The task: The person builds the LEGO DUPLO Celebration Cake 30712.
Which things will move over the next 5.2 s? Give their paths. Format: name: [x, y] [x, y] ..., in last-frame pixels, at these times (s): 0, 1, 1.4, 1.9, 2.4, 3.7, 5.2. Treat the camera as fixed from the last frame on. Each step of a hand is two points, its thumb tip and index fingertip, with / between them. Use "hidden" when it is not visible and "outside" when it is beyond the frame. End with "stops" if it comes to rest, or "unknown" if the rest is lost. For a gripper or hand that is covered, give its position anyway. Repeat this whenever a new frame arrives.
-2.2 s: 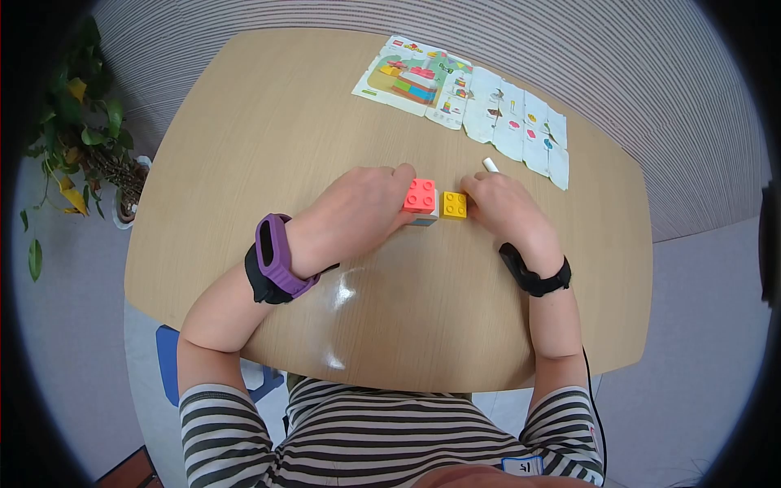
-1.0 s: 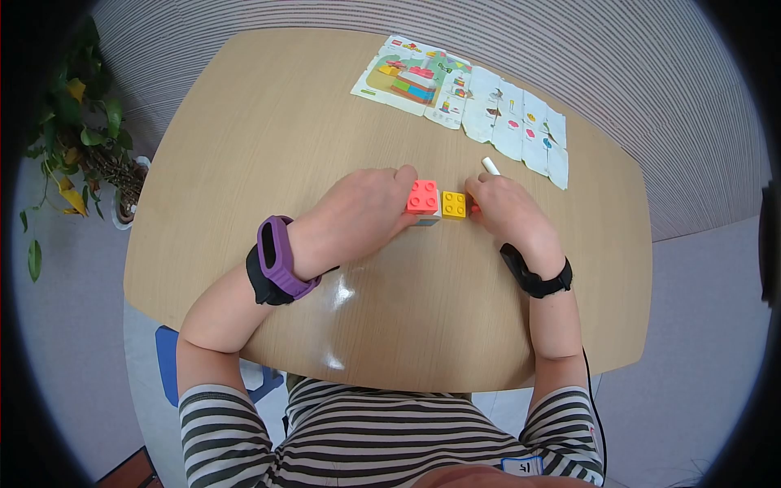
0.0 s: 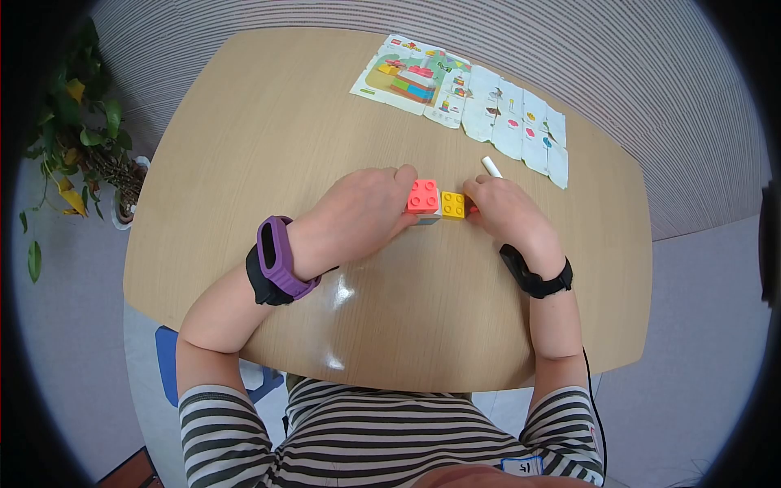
coral DUPLO flower: [473, 210] [468, 208] [468, 208] [468, 208] [468, 208] [468, 207] [491, 167]
right hand: [475, 209]/[475, 202] [467, 212]/[467, 199] [468, 214]/[467, 200] [468, 213]/[467, 200] [468, 212]/[467, 200] [467, 211]/[466, 200] [483, 175]/[481, 151]

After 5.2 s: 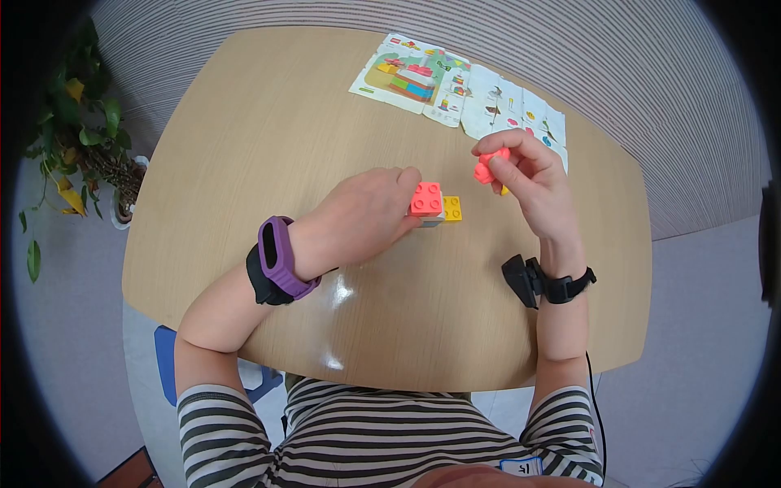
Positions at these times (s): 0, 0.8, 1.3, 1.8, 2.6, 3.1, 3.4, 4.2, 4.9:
coral DUPLO flower: [491, 166] [485, 163] [481, 164] [498, 154] [480, 175] [474, 191] [476, 188] [480, 201] [480, 205]
right hand: [482, 173]/[480, 150] [477, 177]/[474, 145] [480, 176]/[475, 142] [503, 155]/[486, 139] [473, 195]/[470, 164] [468, 214]/[466, 181] [468, 205]/[468, 182] [475, 220]/[474, 190] [481, 220]/[473, 196]

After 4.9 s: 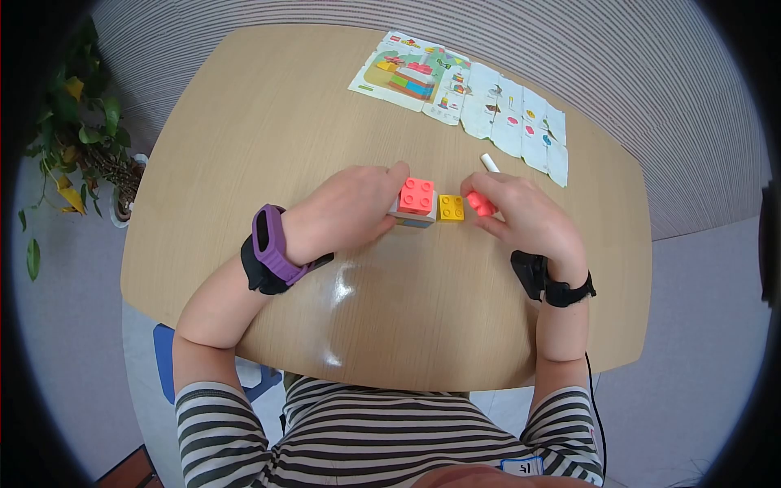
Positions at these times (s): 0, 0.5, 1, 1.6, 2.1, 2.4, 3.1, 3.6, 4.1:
coral DUPLO flower: [480, 204] [480, 207] [479, 205] [480, 203] [498, 206] [495, 207] [491, 206] [486, 204] [483, 204]
right hand: [480, 219]/[472, 194] [477, 224]/[473, 198] [475, 223]/[474, 195] [478, 224]/[475, 195] [505, 199]/[504, 198] [506, 212]/[500, 200] [493, 218]/[493, 199] [481, 223]/[485, 195] [476, 225]/[480, 198]

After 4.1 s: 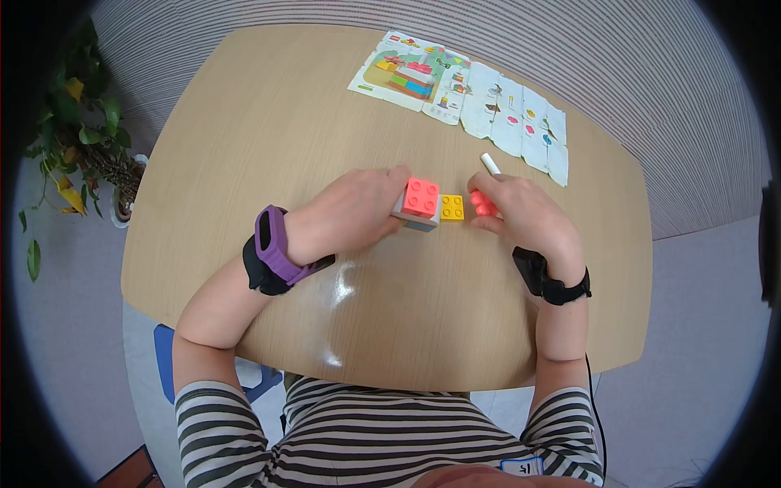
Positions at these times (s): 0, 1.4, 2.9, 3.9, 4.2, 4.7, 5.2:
coral DUPLO flower: [483, 204] [471, 179] [432, 204] [483, 205] stops
white DUPLO candle with yellow flame: [492, 166] [492, 166] [492, 166] [492, 166] [492, 166] [491, 171] [501, 145]
left hand: [397, 221]/[397, 189] [419, 224]/[422, 185] [410, 230]/[418, 191] [408, 232]/[405, 199] stops
right hand: [476, 225]/[480, 197] [460, 199]/[464, 160] [433, 226]/[424, 189] [488, 221]/[485, 200] [484, 228]/[482, 204] [497, 191]/[494, 183] [509, 165]/[502, 149]

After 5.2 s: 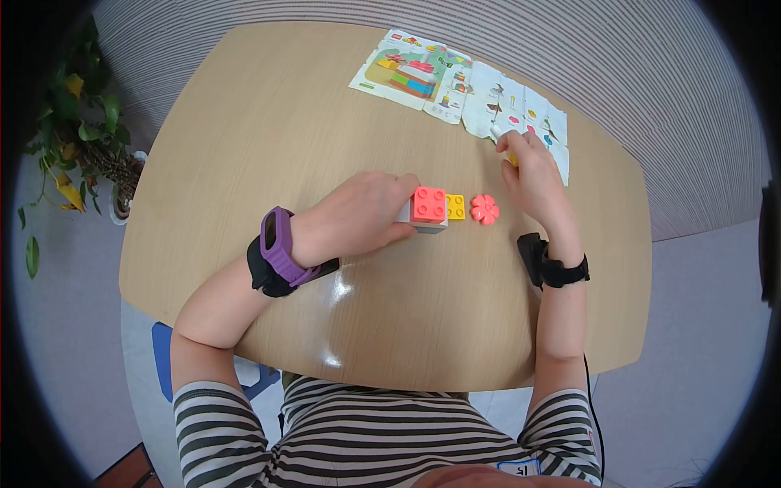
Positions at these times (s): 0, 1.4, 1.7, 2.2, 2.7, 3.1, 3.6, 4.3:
DUPLO cake stack with coral top brick: [427, 211] [423, 211] [423, 208] [396, 168] stops
yellow square DUPLO brick: [455, 207] [455, 207] [455, 207] [455, 207] [464, 210] [461, 205] [497, 170] [491, 185]
coral DUPLO flower: [484, 209] [484, 209] [484, 209] [484, 209] [472, 209] [479, 200] [562, 182] [530, 187]
white DUPLO candle with yellow flame: [503, 144] [447, 188] [415, 132] stops
left hand: [406, 230]/[407, 197] [408, 229]/[412, 197] [406, 222]/[405, 192] [364, 190]/[351, 161] [442, 252]/[460, 205] [459, 222]/[461, 191] [515, 196]/[518, 150] [510, 212]/[511, 167]
right hand: [510, 164]/[504, 149] [434, 196]/[450, 189] [456, 203]/[462, 166] [502, 215]/[500, 184] [482, 210]/[478, 205] [496, 207]/[490, 202] [556, 207]/[565, 156] [522, 213]/[527, 162]

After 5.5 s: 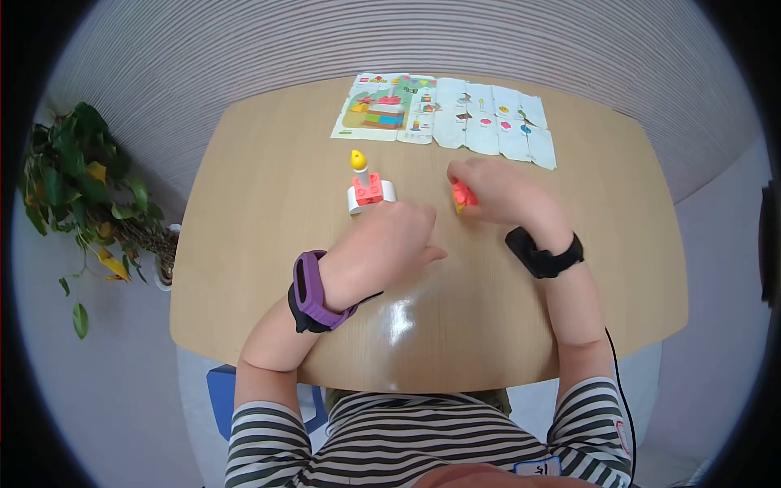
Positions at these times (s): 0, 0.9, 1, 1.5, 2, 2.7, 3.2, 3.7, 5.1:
DUPLO cake stack with coral top brick: [370, 193] [391, 204] [393, 203] [401, 201] [403, 199] [410, 187] [445, 190] stops
yellow square DUPLO brick: [460, 207] [459, 212] [460, 211] [448, 210] [447, 211] [407, 259] [381, 212] [385, 208] [390, 207]
coral DUPLO flower: [463, 194] [455, 201] [458, 199] [445, 202] [444, 203] [409, 245] [379, 203] [382, 197] [385, 196]
white DUPLO candle with yellow flame: [360, 168] [385, 173] [389, 172] [400, 169] [402, 168] [411, 151] [456, 158] [457, 157] [464, 156]
left hand: [430, 259]/[414, 232] [378, 226]/[364, 208] [381, 227]/[367, 207] [384, 224]/[371, 205] [386, 223]/[371, 204] [388, 250]/[360, 225] [365, 218]/[364, 204] [369, 214]/[371, 197] [377, 225]/[373, 191]
right hand: [473, 205]/[462, 184] [460, 221]/[454, 195] [463, 221]/[456, 193] [448, 218]/[448, 197] [449, 221]/[449, 201] [431, 200]/[443, 154] [459, 204]/[467, 183] [460, 207]/[469, 188] [525, 406]/[518, 390]

